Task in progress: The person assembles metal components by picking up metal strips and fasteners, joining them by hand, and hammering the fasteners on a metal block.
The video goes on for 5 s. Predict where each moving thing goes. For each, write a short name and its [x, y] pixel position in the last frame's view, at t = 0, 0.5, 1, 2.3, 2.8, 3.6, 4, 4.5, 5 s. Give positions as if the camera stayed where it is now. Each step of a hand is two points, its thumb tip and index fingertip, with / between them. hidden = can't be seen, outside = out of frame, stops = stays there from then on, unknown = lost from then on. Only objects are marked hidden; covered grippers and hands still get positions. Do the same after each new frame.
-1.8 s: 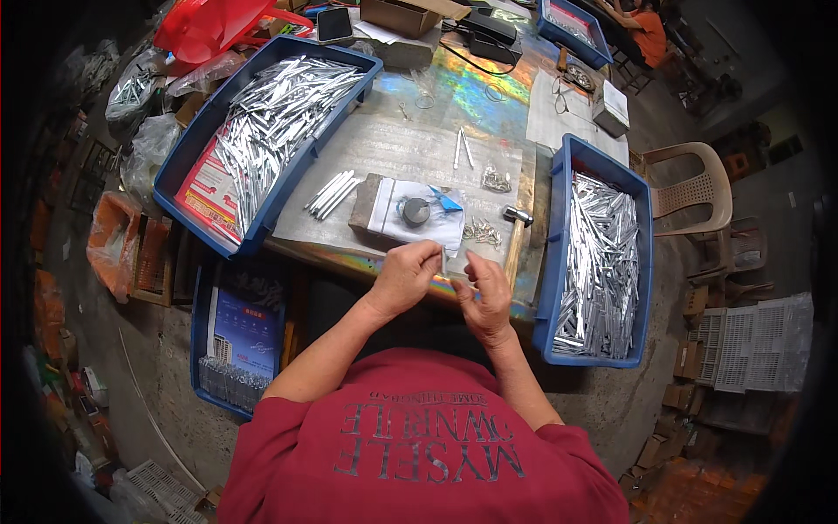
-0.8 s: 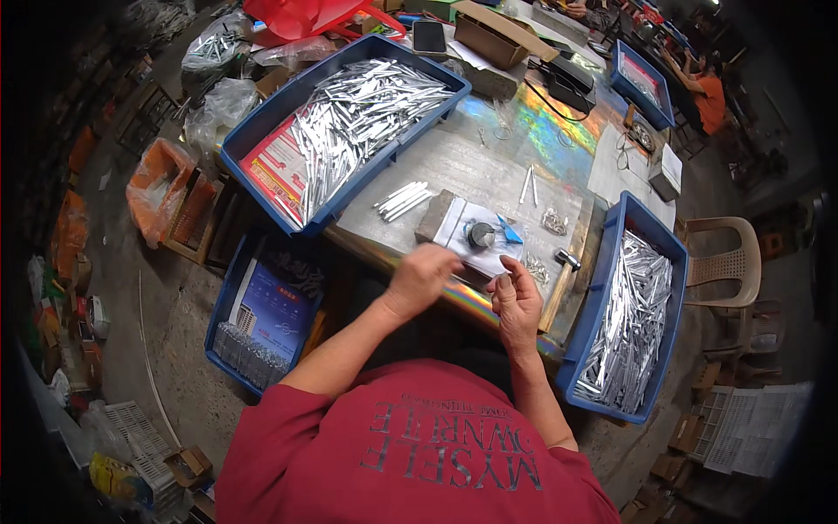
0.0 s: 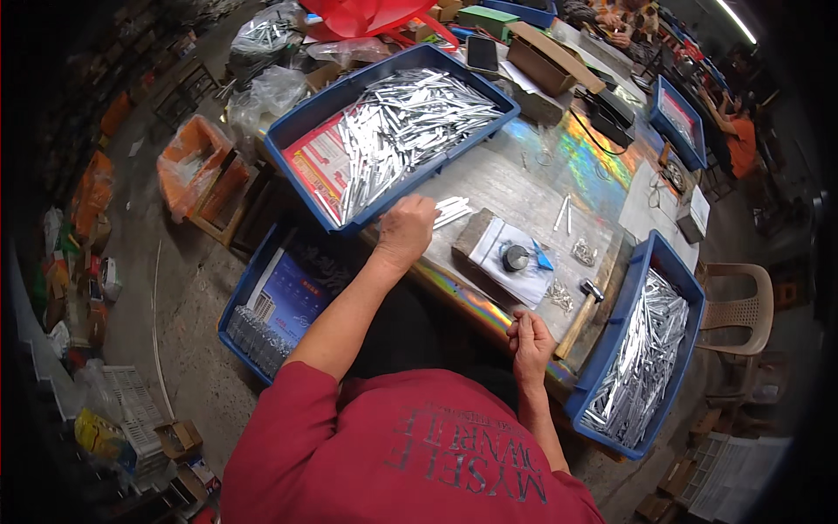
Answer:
left hand: [437, 212]/[433, 209] [346, 189]/[344, 181] [350, 179]/[343, 173] [494, 306]/[497, 302] [487, 312]/[488, 310] stops
right hand: [527, 315]/[516, 312] [521, 320]/[510, 318] [522, 322]/[512, 319] [516, 324]/[512, 327] [571, 307]/[573, 306] [554, 312]/[559, 315] [555, 316]/[558, 316] [547, 313]/[549, 317] [549, 311]/[552, 312]

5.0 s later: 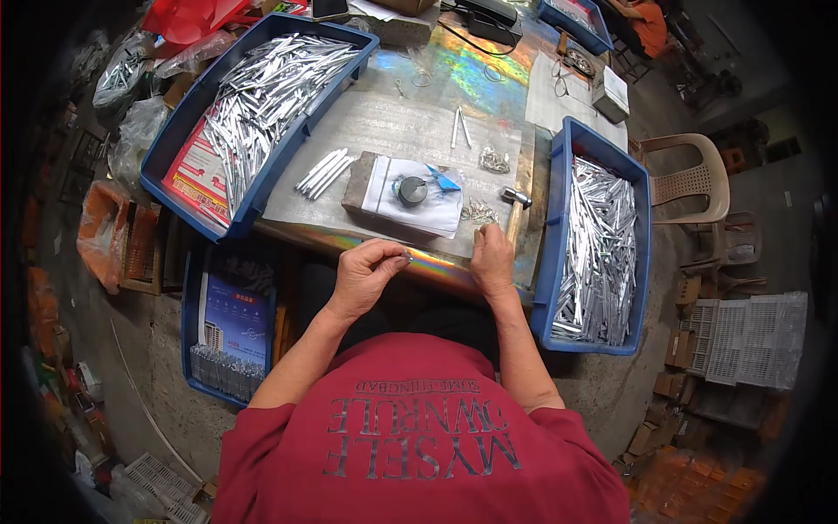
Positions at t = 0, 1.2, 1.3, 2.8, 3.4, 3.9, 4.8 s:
silver metal strip: [402, 257] [392, 230] [391, 231] [396, 241] [394, 189] [413, 178] [419, 195]
left hand: [404, 259]/[405, 253] [398, 237]/[402, 225] [396, 235]/[401, 228] [409, 246]/[412, 240] [406, 195]/[406, 197] [417, 184]/[416, 181] [416, 190]/[417, 185]
right hand: [479, 234]/[482, 234] [419, 261]/[422, 249] [417, 261]/[422, 249] [423, 254]/[432, 245] [436, 244]/[437, 234] [446, 254]/[447, 245] [415, 205]/[413, 183]

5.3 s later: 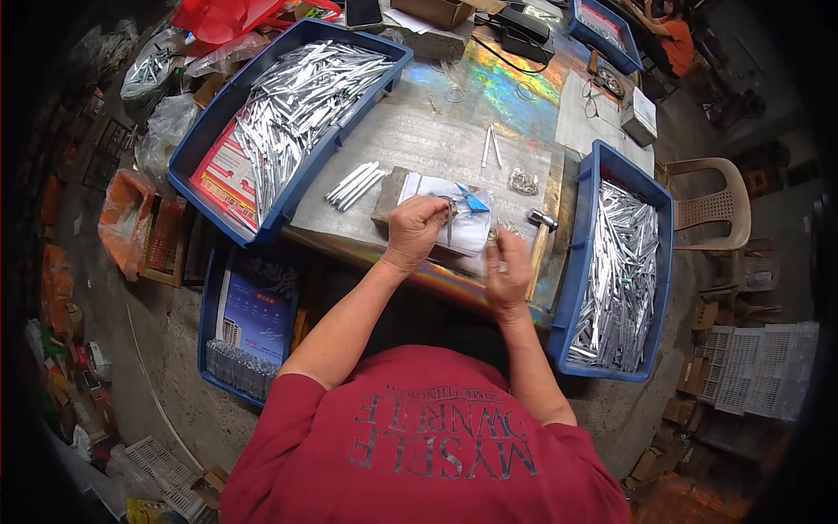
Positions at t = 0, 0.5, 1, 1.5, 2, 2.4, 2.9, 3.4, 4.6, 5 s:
wooden-handled hammer: [538, 249] [543, 244] [522, 225] [587, 223] [551, 223] [540, 241] stops
silver metal strip: [450, 223] [455, 224] [454, 226] [454, 229] [458, 227] [447, 213] [444, 256] [449, 272] hidden hidden
left hand: [447, 208]/[446, 204] [456, 209]/[453, 206] [453, 213]/[451, 207] [452, 214]/[450, 209] [454, 213]/[455, 208] [448, 200]/[448, 196] [442, 252]/[442, 247] [449, 277]/[446, 271] [345, 195]/[340, 195] [257, 191]/[253, 187]
right hand: [488, 247]/[498, 228] [530, 263]/[540, 251] [522, 269]/[538, 222] [573, 266]/[590, 220] [541, 248]/[555, 218] [539, 248]/[538, 236] [473, 273]/[485, 247] [464, 266]/[465, 265] [474, 270]/[466, 265] [470, 275]/[461, 271]

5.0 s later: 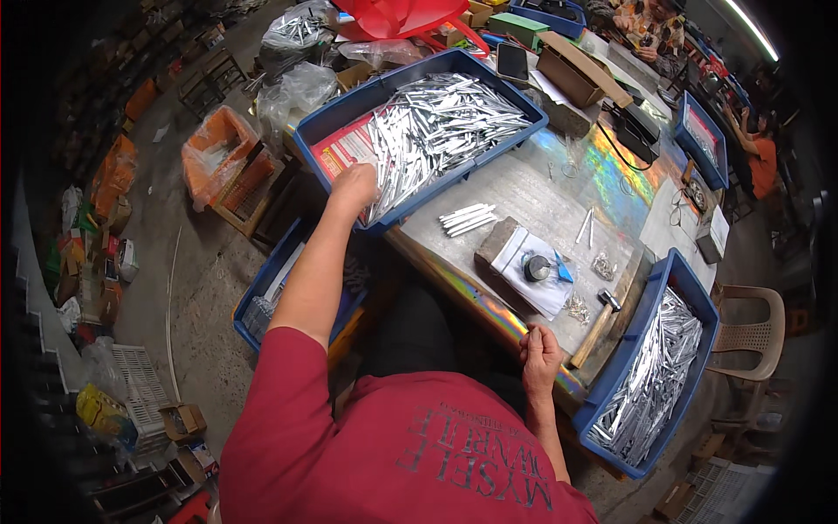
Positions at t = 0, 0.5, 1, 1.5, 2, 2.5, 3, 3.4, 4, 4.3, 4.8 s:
silver metal strip: hidden hidden [434, 200] [516, 281] [506, 285] [500, 289] [500, 297] [503, 300] [517, 306] stops
small thin metal shim: [528, 329] [528, 330] [511, 301] [507, 299] hidden hidden hidden hidden hidden hidden hidden
left hand: [373, 185]/[368, 180] [375, 178]/[376, 176] [432, 174]/[433, 178] [516, 273]/[515, 277] [510, 295]/[508, 302] [507, 296]/[501, 305] [505, 302]/[503, 309] [508, 304]/[504, 312] [522, 313]/[521, 318] stops
right hand: [535, 330]/[527, 325] [535, 332]/[529, 326] [527, 312]/[519, 306] [509, 302]/[498, 301] [562, 323]/[565, 315] [555, 340]/[558, 328] [573, 330]/[575, 327] [566, 330]/[565, 329] [547, 336]/[550, 325] [529, 339]/[538, 325] [529, 337]/[538, 324]

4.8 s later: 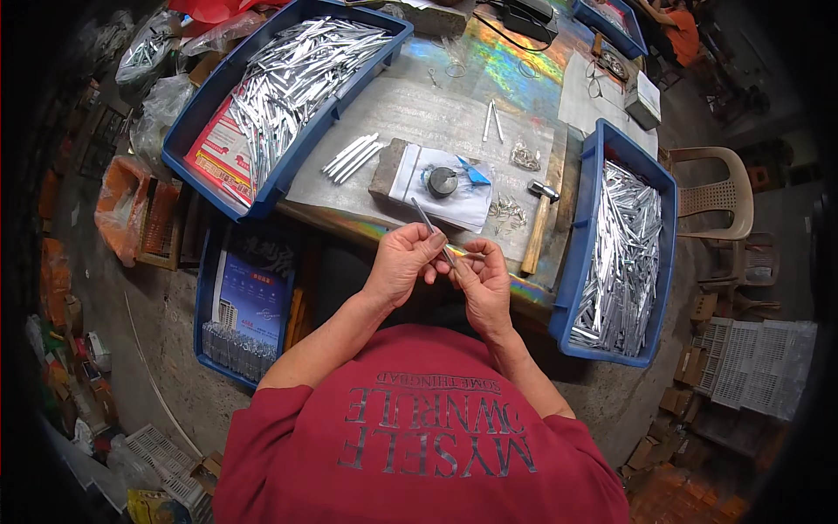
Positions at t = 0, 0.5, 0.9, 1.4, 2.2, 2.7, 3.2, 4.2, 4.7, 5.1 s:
silver metal strip: [433, 232] [427, 232] [424, 229] [424, 229] [423, 228] [423, 227] [419, 225] [429, 166] [433, 167] [440, 175]
left hand: [441, 234]/[443, 239] [437, 236]/[442, 239] [431, 229]/[435, 236] [434, 231]/[438, 237] [436, 233]/[439, 239] [436, 234]/[440, 237] [430, 229]/[435, 232] [440, 172]/[439, 172] [445, 174]/[441, 174] [450, 180]/[450, 178]
right hand: [460, 262]/[467, 244] [461, 255]/[473, 239] [461, 252]/[470, 237] [459, 253]/[470, 238] [462, 254]/[474, 238] [462, 250]/[470, 237] [457, 252]/[450, 257] [470, 254]/[460, 253] [475, 252]/[464, 252] [457, 178]/[465, 159]

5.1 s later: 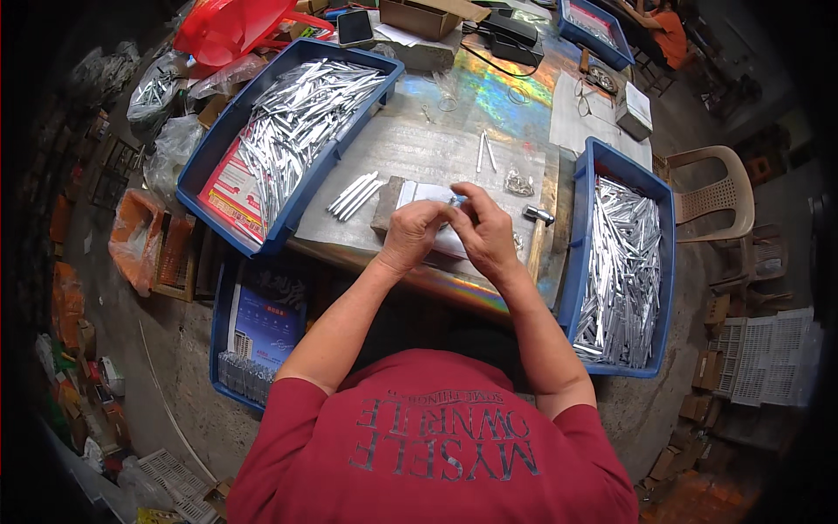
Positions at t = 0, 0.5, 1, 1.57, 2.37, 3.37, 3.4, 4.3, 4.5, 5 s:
wooden-handled hammer: [536, 246] [536, 246] [536, 246] [536, 246] [539, 242] [487, 232] [495, 228] [519, 230] [539, 234] [539, 253]
silver metal strip: [437, 208] [446, 217] [454, 226] [454, 225] [456, 229] [456, 231] [458, 231] [459, 228] [457, 226] [436, 220]
right hand: [451, 210]/[458, 191] [448, 224]/[449, 215] [470, 250]/[475, 226] [467, 239]/[456, 257] [525, 260]/[543, 247] [504, 267]/[509, 226] [507, 265]/[512, 224] [523, 258]/[531, 224] [535, 251]/[544, 226] [539, 260]/[554, 247]

